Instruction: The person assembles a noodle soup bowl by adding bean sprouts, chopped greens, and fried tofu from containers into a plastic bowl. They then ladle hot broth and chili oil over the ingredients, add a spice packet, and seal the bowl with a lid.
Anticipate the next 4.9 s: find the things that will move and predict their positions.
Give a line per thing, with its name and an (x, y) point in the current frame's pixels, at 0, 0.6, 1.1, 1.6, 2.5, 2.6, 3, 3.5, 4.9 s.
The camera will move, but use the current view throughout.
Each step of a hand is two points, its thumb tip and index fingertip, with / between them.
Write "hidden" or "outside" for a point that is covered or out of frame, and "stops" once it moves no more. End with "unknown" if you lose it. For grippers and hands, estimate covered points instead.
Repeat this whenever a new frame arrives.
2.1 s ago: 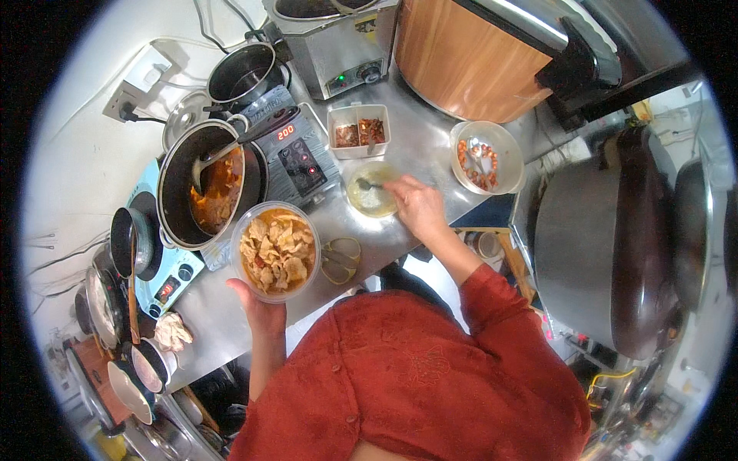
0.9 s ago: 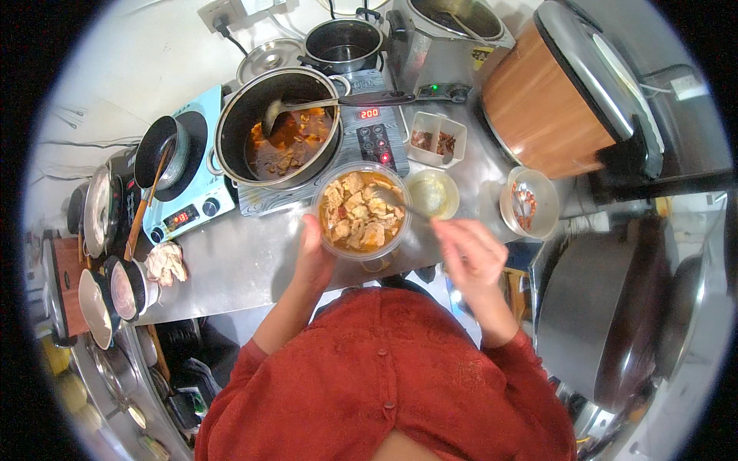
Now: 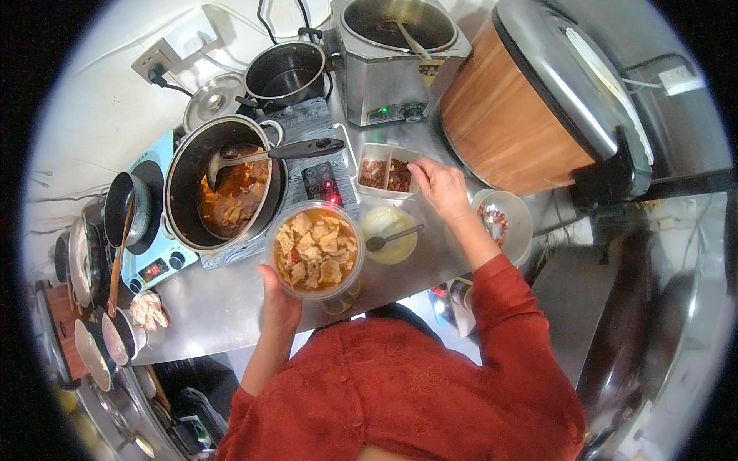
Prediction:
clear plastic bowl of meat soup: (315, 249) (329, 242) (350, 231) (321, 243) (339, 232) (333, 236) (321, 242) (340, 234) (330, 242)
small metal spice spoon: (407, 168) (418, 175) (374, 213) (386, 176) (381, 178) (382, 171) (392, 171) (384, 185) (402, 177)
left hand: (256, 264)/(290, 242) (270, 256)/(305, 234) (293, 241)/(324, 226) (266, 261)/(297, 238) (283, 246)/(313, 226) (279, 251)/(309, 230) (265, 264)/(294, 239) (281, 251)/(312, 227) (272, 259)/(301, 237)
right hand: (409, 169)/(415, 168) (442, 154)/(432, 166) (418, 197)/(407, 199) (386, 170)/(390, 169) (402, 173)/(397, 172) (391, 159)/(392, 157) (390, 156)/(393, 161) (412, 154)/(402, 169) (416, 160)/(416, 163)

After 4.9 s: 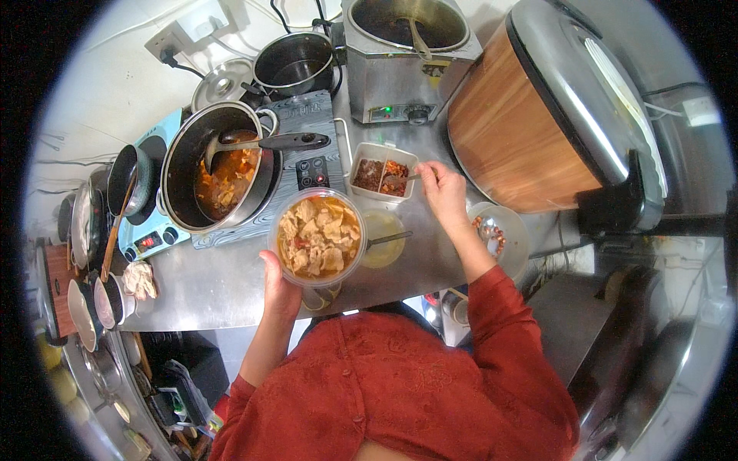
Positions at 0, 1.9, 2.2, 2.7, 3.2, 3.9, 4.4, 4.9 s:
clear plastic bowl of meat soup: (318, 237) (293, 217) (255, 161) (298, 88) (316, 79) (310, 74) (266, 98) (146, 291)
small metal spice spoon: (402, 180) (410, 197) (410, 197) (410, 197) (410, 197) (410, 197) (410, 197) hidden
long steel oil ladle: (417, 40) (442, 23) (428, 23) outside (383, 1) (389, 13) (430, 25) hidden
left hand: (257, 249)/(292, 229) (216, 246)/(263, 204) (169, 193)/(219, 148) (221, 99)/(273, 84) (243, 82)/(288, 75) (241, 75)/(285, 70) (197, 121)/(244, 99) (127, 326)/(140, 291)
right hand: (418, 165)/(419, 167) (437, 46)/(437, 34) (449, 18)/(447, 23) outside (545, 4)/(500, 10) (547, 21)/(504, 27) (510, 37)/(495, 31) (431, 34)/(439, 19)

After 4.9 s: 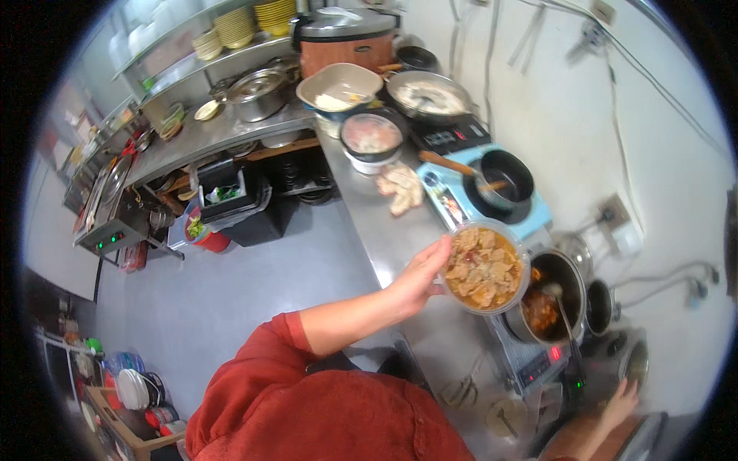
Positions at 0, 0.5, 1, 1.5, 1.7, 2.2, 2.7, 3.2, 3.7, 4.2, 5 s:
clear plastic bowl of meat soup: (483, 267) (264, 192) (192, 178) (150, 185) (143, 186) (135, 185) (137, 183) (138, 194) (124, 245) (114, 337) (125, 432)
clear round plastic lid: hidden hidden (162, 84) (162, 84) (162, 84) (162, 85) (140, 110) (139, 192) (126, 246) (115, 337) (124, 433)
left hand: (445, 236)/(460, 242) (232, 188)/(262, 192) (167, 189)/(185, 185) (131, 196)/(145, 193) (125, 197)/(139, 194) (119, 196)/(132, 193) (122, 198)/(133, 195) (124, 213)/(137, 206) (117, 261)/(125, 261) (112, 344)/(117, 352) (132, 439)/(136, 438)
right hand: (626, 380)/(634, 377) (537, 210)/(543, 202) (283, 52)/(283, 50) (163, 89)/(162, 89) (163, 86)/(163, 86) (167, 83)/(166, 83) (142, 104)/(135, 106) (131, 172)/(129, 164) (121, 232)/(122, 239) (100, 328)/(116, 338) (110, 430)/(122, 435)

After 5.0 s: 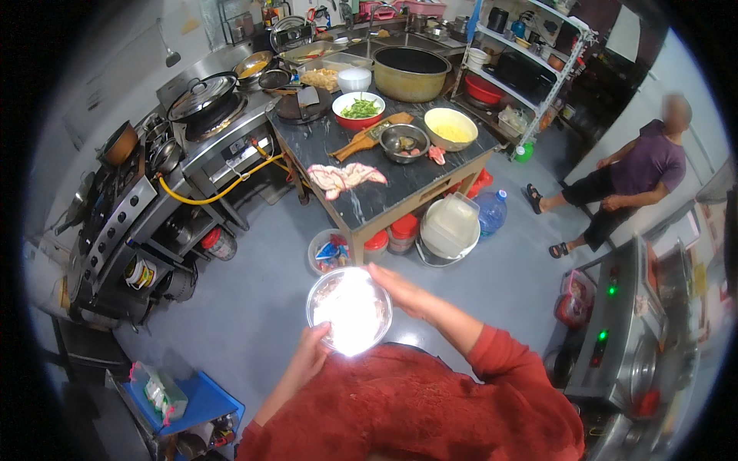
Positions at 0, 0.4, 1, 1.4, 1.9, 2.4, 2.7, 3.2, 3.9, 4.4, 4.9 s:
clear plastic bowl of meat soup: (348, 311) (320, 232) (316, 146) (324, 130) (331, 129) hidden hidden hidden hidden hidden hidden
clear round plastic lid: (348, 309) (320, 228) (318, 144) (326, 129) (333, 129) hidden hidden hidden hidden hidden hidden
left hand: (329, 329)/(334, 316) (290, 220)/(309, 226) (300, 144)/(304, 142) (331, 145)/(336, 123) (334, 144)/(344, 128) (343, 128)/(344, 108) (387, 238)/(406, 216) (358, 369)/(367, 364) outside outside outside
right hand: (368, 265)/(354, 273) (324, 188)/(316, 202) (328, 150)/(333, 151) (328, 169)/(340, 164) (324, 198)/(336, 198) (325, 301)/(341, 305) (308, 380)/(320, 384) outside outside unknown

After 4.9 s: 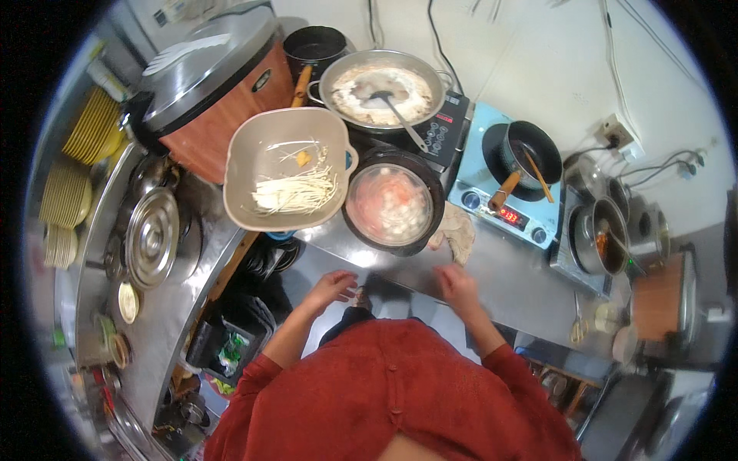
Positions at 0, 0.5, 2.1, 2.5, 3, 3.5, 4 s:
stacked black and white bowls of raw meat: (392, 204) (392, 204) (496, 376) (541, 316) hidden hidden hidden
steel fridge door: hidden hidden (540, 406) (540, 407) (525, 400) (524, 393) (526, 350)
steel fridge door: (375, 265) (375, 265) (375, 265) (382, 270) (392, 275) (402, 281) (331, 336)
left hand: (353, 278)/(358, 276) (342, 226)/(351, 228) (456, 374)/(457, 363) (517, 314)/(520, 312) (506, 307)/(500, 297) (472, 314)/(467, 296) (353, 423)/(339, 411)
right hand: (442, 272)/(439, 263) (445, 320)/(442, 314) (496, 438)/(492, 432) outside outside (485, 423)/(485, 416) (513, 314)/(512, 315)

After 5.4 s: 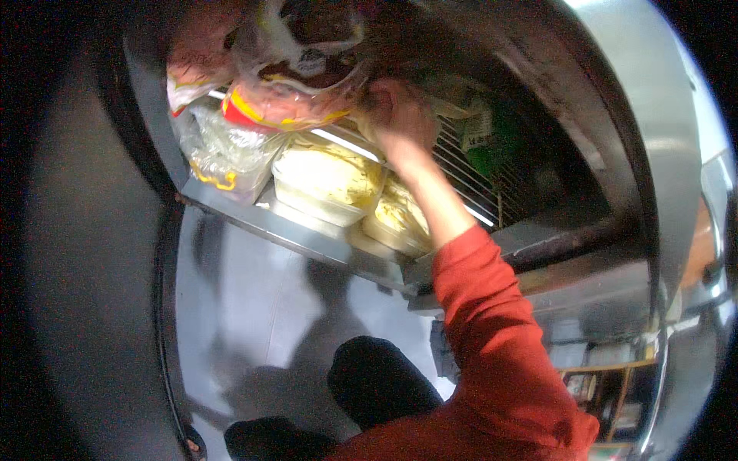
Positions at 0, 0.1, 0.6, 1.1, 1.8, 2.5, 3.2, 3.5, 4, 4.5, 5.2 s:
steel fridge door: (98, 265) (98, 265) (98, 265) (98, 265) (98, 265) (98, 265) (98, 265) (98, 265) (67, 342) (112, 365) hidden
printed bag of pink meat: (297, 71) (297, 71) (297, 71) (271, 92) (294, 78) (296, 84) hidden hidden hidden hidden hidden
small clear bag of pale food: (390, 115) (414, 112) (414, 112) (414, 112) (414, 112) (414, 112) hidden hidden hidden hidden hidden
right hand: (378, 101)/(380, 88) (415, 89)/(421, 76) (437, 70)/(447, 62) (243, 75)/(249, 59) (355, 23)/(360, 14) (418, 7)/(421, 5) (529, 242)/(470, 227) unknown

